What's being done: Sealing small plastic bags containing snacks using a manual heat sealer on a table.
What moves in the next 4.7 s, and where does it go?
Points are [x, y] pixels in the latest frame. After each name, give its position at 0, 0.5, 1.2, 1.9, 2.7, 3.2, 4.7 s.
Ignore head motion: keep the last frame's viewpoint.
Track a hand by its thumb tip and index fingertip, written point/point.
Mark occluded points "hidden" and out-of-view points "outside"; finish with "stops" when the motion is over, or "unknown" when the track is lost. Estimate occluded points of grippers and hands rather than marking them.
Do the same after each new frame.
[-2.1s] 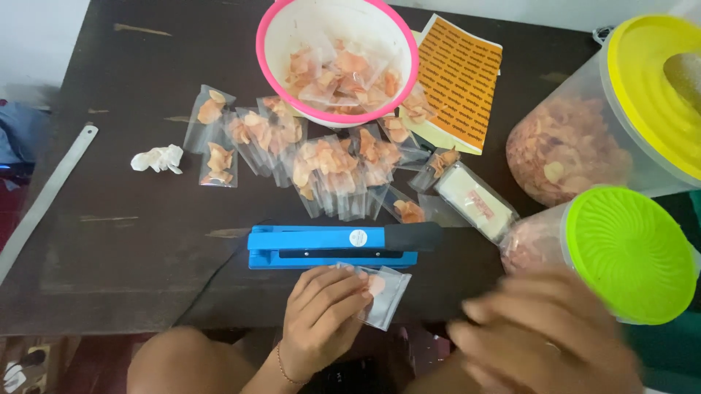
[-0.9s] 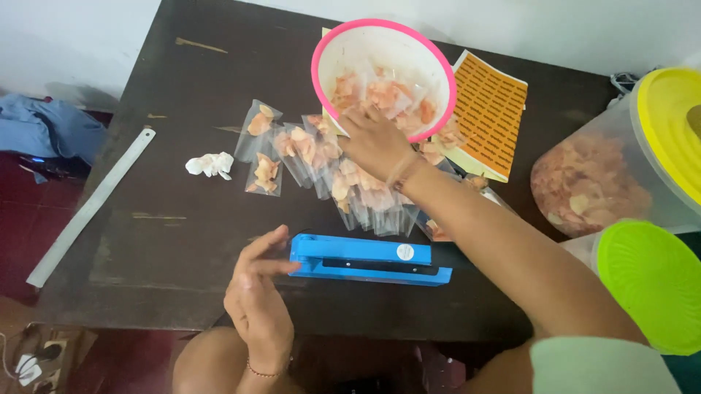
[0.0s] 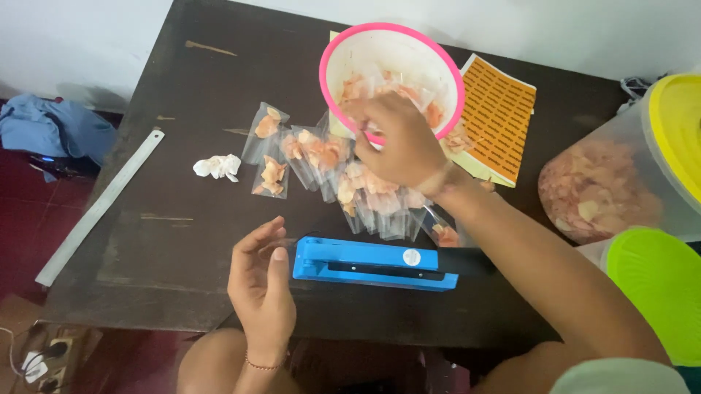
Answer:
small clear snack bag: [356, 118] [435, 323] [440, 309] [441, 314] [429, 312] [421, 308] [407, 297]
left hand: [277, 251]/[275, 228] [426, 342]/[421, 303] [423, 307]/[425, 308] [416, 311]/[416, 317] [407, 306]/[406, 320] [405, 308]/[395, 320] [407, 287]/[409, 293]
right hand: [361, 132]/[356, 130] [452, 294]/[454, 291] [448, 315]/[447, 301] [455, 321]/[452, 312] [442, 321]/[444, 300] [432, 321]/[433, 311] [484, 281]/[483, 275]

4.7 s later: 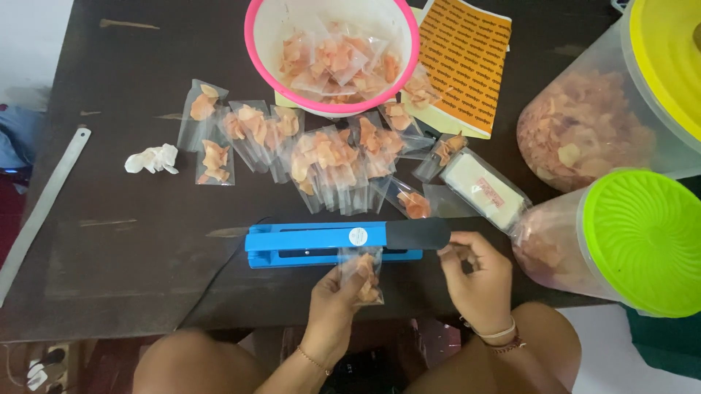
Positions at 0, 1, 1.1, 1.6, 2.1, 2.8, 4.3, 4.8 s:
right hand: [446, 249]/[446, 243] [394, 268]/[403, 237] [389, 269]/[401, 236] [375, 274]/[397, 236] [370, 279]/[397, 233] [367, 276]/[397, 234] stops

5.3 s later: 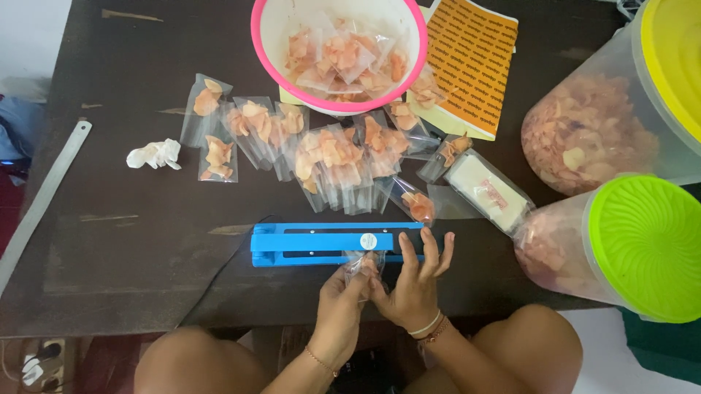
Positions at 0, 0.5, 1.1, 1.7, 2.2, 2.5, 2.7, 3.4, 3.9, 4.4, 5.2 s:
right hand: [370, 276]/[403, 236] [369, 276]/[401, 238] [433, 304]/[444, 239] [447, 278]/[461, 231] [446, 278]/[460, 230] [443, 278]/[459, 232] [421, 297]/[426, 240] [388, 226]/[391, 199] [391, 227]/[385, 204] [392, 232]/[387, 210] [540, 248]/[507, 202]

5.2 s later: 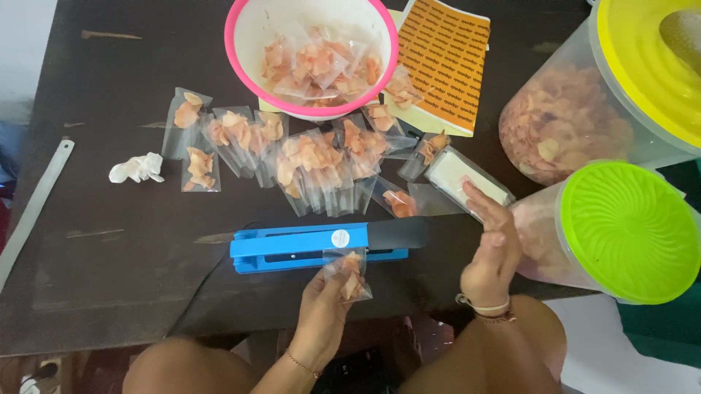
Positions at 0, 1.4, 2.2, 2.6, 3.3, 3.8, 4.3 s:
small clear snack bag: [348, 276] [379, 304] [378, 301] stops
left hand: [345, 266]/[355, 261] [376, 314]/[385, 296] [367, 309]/[377, 297] [368, 308]/[376, 295] stops
right hand: [502, 236]/[474, 194] [405, 295]/[398, 285] [395, 316]/[393, 297] [390, 313]/[393, 314] [391, 310]/[399, 314] [396, 316]/[399, 303] [392, 323]/[392, 291]

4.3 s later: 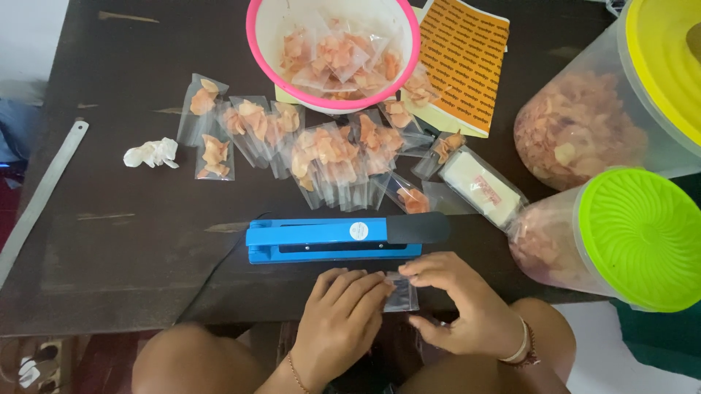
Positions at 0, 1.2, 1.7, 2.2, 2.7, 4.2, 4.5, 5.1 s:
small clear snack bag: [396, 292] [388, 301] [384, 301] [382, 311] [361, 307] [384, 288] [384, 297] [389, 294]
left hand: [382, 299]/[391, 286] [389, 314]/[393, 295] [372, 289]/[380, 289] [382, 303]/[380, 278] [350, 275]/[348, 265] [359, 287]/[359, 276] [378, 302]/[378, 269] [380, 292]/[378, 292]
right hand: [409, 317]/[411, 286] [427, 298]/[421, 286] [403, 296]/[402, 295] [398, 296]/[401, 305] [372, 332]/[366, 304] [395, 306]/[392, 283] [394, 295]/[389, 292] [401, 291]/[398, 288]

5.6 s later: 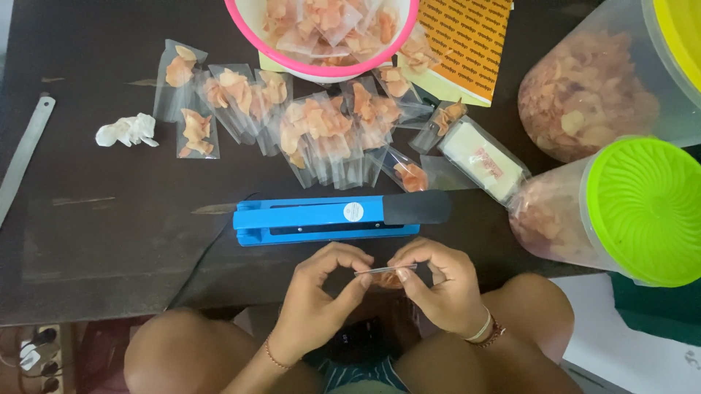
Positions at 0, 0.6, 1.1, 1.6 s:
small clear snack bag: [386, 277] [387, 283] [394, 295] [308, 23]
left hand: [370, 274]/[370, 271] [376, 284]/[375, 275] [369, 302]/[358, 261] [233, 251]/[229, 224]
right hand: [398, 269]/[397, 269] [392, 273]/[392, 278] [406, 282]/[405, 287] [316, 43]/outside

